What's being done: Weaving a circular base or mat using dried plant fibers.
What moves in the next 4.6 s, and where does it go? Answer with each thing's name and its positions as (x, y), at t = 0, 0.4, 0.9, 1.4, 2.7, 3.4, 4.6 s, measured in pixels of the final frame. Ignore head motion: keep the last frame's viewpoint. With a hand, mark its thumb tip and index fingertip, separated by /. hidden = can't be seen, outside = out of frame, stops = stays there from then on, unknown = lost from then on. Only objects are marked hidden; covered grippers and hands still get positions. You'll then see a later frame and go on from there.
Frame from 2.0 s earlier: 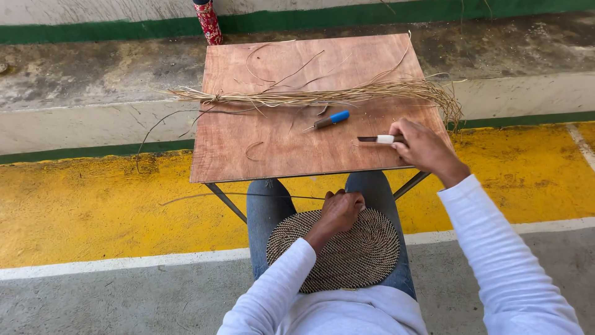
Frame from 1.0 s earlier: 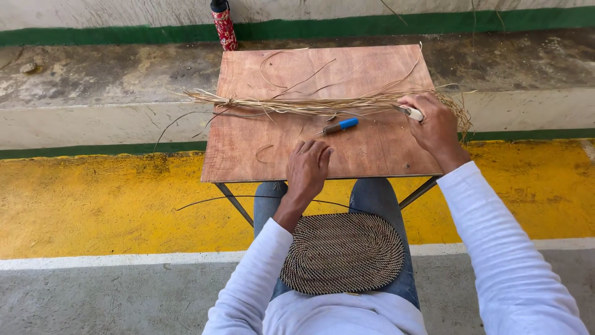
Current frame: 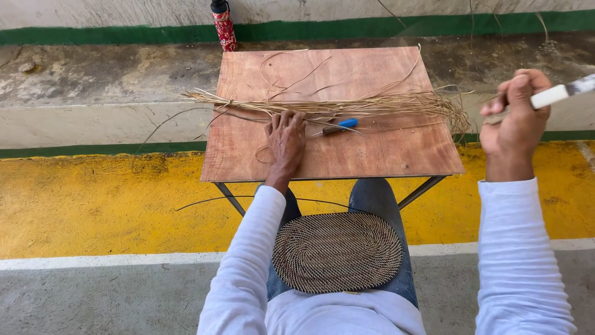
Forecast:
white-handled knife: (552, 95) (408, 169) (429, 145) (447, 131) (406, 205) (406, 204) (430, 220)
single light fiber strand: (423, 125) (369, 167) (320, 178) (159, 220) (365, 223) (368, 221) (387, 228)
left hand: (305, 124)/(303, 114) (351, 162)/(349, 149) (288, 191)/(300, 187) (85, 260)/(120, 238) (355, 234)/(361, 239) (367, 235)/(370, 238) (375, 228)/(379, 245)
right hand: (520, 78)/(516, 78) (390, 167)/(388, 159) (413, 145)/(416, 136) (436, 127)/(440, 124) (402, 191)/(386, 176) (405, 197)/(391, 188) (428, 209)/(425, 198)

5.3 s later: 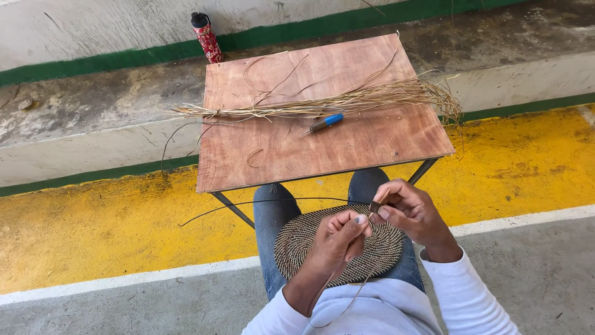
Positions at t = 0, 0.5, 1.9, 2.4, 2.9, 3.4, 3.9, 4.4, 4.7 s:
white-handled knife: (377, 206) (387, 204) (438, 178) (365, 195) (342, 136) (357, 111) stops
single light fiber strand: (366, 220) (372, 221) (348, 227) (342, 227) (325, 224) (363, 212) (410, 204) (471, 193) (444, 204)
oval woven mat: (338, 246) (338, 246) (338, 246) (338, 246) (338, 246) (338, 246) (341, 245) (338, 205) (337, 208)
left hand: (360, 216)/(366, 232) (363, 223)/(368, 237) (339, 240)/(343, 250) (335, 240)/(336, 252) (314, 239)/(321, 253) (351, 216)/(345, 228) (365, 201)/(358, 198) (373, 185)/(370, 180) (379, 197)/(374, 192)
right hand: (383, 212)/(378, 200) (393, 207)/(392, 197) (420, 159)/(419, 162) (355, 204)/(356, 204) (339, 139)/(343, 129) (384, 208)/(382, 203) (561, 172)/(554, 175) (410, 173)/(411, 169) (389, 178)/(388, 175)

